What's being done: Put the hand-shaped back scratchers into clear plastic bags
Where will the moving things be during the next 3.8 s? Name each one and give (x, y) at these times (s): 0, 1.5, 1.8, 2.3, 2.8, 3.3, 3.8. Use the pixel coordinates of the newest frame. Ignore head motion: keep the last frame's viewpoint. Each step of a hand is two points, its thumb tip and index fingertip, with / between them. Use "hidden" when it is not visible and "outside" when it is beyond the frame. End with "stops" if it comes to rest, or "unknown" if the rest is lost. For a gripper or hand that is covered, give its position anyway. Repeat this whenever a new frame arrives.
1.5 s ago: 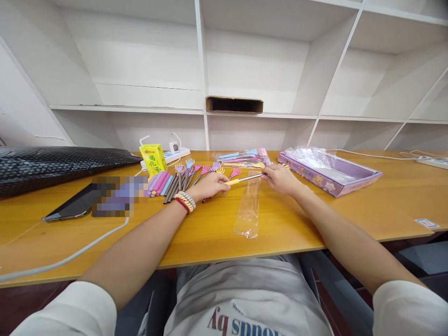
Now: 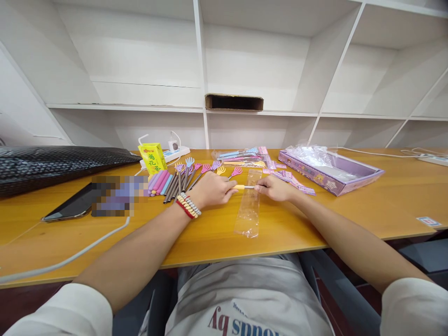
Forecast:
yellow hand-shaped back scratcher: (251, 188) (245, 185) (244, 188) (254, 180) (246, 170) (236, 167) (235, 169)
left hand: (235, 191)/(232, 188) (228, 186)/(213, 190) (230, 188)/(216, 192) (231, 182)/(218, 189) (244, 195)/(243, 196) (239, 195)/(236, 195) (239, 196)/(236, 195)
right hand: (256, 188)/(262, 195) (257, 191)/(263, 197) (254, 193)/(261, 201) (277, 163)/(260, 172) (250, 132)/(255, 150) (217, 144)/(235, 145) (218, 148)/(235, 147)

